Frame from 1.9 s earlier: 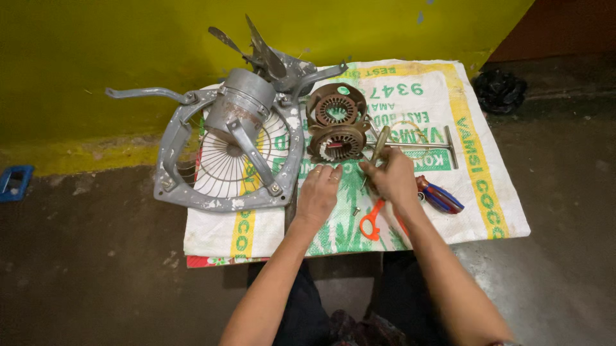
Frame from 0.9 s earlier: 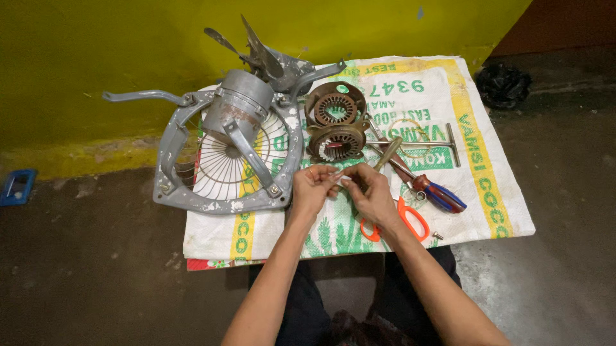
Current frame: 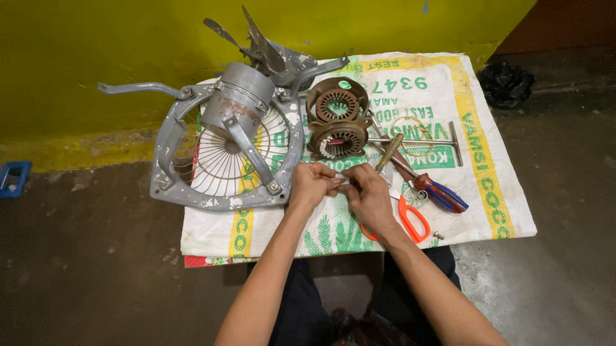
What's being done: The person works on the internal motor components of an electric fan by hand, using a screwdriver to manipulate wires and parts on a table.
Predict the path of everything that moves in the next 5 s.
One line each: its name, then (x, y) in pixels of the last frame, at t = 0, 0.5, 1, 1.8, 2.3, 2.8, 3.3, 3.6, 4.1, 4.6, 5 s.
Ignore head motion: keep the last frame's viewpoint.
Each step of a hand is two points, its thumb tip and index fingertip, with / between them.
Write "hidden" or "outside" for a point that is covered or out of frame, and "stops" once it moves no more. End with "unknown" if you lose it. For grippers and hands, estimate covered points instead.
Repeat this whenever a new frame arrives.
small translucent insulation strip: (342, 178) (344, 177) (341, 179) (336, 172) (333, 166) (332, 159) hidden hidden hidden hidden hidden
left hand: (339, 178)/(337, 176) (340, 179)/(341, 173) (341, 173)/(343, 174) (335, 164)/(334, 169) (331, 161)/(335, 165) (321, 158)/(329, 165) (329, 166)/(332, 162) (332, 169)/(334, 162) stops
right hand: (344, 186)/(345, 173) (348, 182)/(349, 178) (345, 182)/(346, 179) (337, 179)/(338, 175) (337, 171)/(337, 171) (342, 164)/(342, 161) stops

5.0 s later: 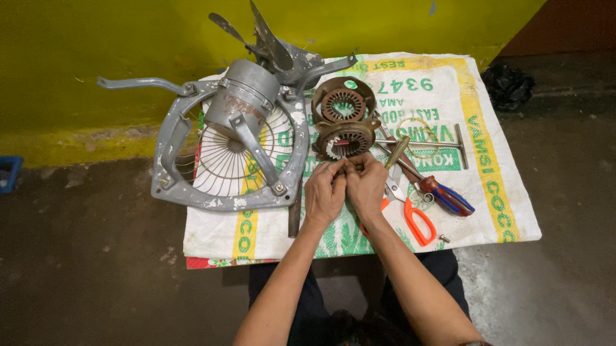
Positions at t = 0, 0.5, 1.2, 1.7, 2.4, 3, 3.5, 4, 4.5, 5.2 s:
left hand: (340, 175)/(342, 161) (336, 175)/(339, 162) (355, 131)/(344, 117) stops

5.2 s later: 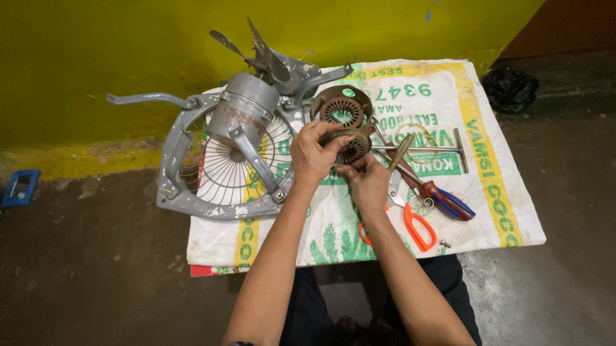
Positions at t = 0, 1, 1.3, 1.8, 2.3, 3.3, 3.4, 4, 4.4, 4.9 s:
left hand: (350, 138)/(338, 127) (344, 142)/(328, 125) (360, 140)/(326, 134) (363, 137)/(344, 126) (363, 138)/(343, 128) (358, 142)/(348, 122) (352, 138)/(341, 124) (337, 150)/(327, 131) (332, 153)/(325, 139) (331, 153)/(325, 138)
right hand: (344, 167)/(353, 169) (338, 175)/(344, 166) (339, 175)/(344, 167) (341, 172)/(342, 168) (341, 173)/(343, 169) (357, 163)/(364, 161) (356, 163)/(363, 162) (339, 168)/(371, 156) (346, 164)/(368, 155) (336, 167)/(369, 156)

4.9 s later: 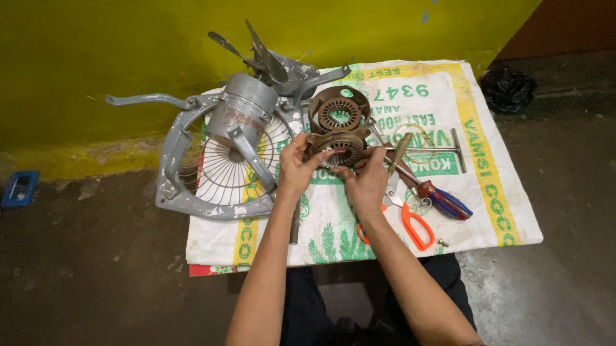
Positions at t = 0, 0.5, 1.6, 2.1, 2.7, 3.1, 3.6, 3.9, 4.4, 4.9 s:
left hand: (329, 154)/(323, 138) (335, 162)/(323, 142) (340, 176)/(337, 139) (340, 175)/(338, 146) (341, 179)/(335, 146) (339, 176)/(331, 145) (336, 179)/(330, 146) (337, 163)/(331, 153) (336, 158)/(325, 148) (336, 157)/(327, 146)
right hand: (334, 167)/(366, 156) (336, 167)/(369, 155) (353, 161)/(363, 154) (354, 160)/(365, 151) (353, 158)/(370, 151) (349, 178)/(359, 172) (345, 174)/(346, 169) stops

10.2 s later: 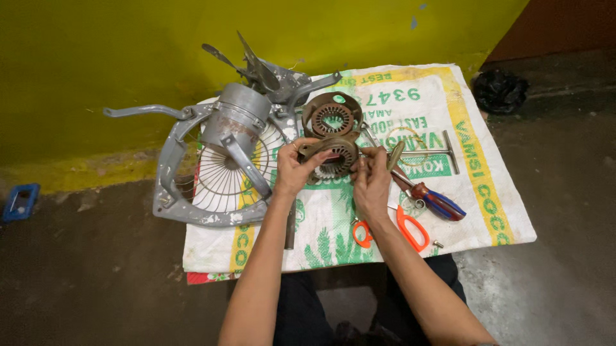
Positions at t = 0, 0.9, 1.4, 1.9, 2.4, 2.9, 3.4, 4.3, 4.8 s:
left hand: (327, 154)/(322, 141) (327, 159)/(320, 140) (317, 145)/(308, 129) (370, 217)/(357, 194) (343, 189)/(338, 190) (342, 182)/(343, 177) (341, 181)/(343, 182) (343, 188)/(342, 186) (343, 189)/(342, 187)
right hand: (362, 159)/(363, 152) (356, 162)/(358, 149) (366, 157)/(367, 145) (368, 192)/(366, 186) (357, 186)/(354, 182) (354, 188)/(352, 182) (347, 181)/(346, 183) (346, 187)/(344, 185) (346, 188)/(345, 188)

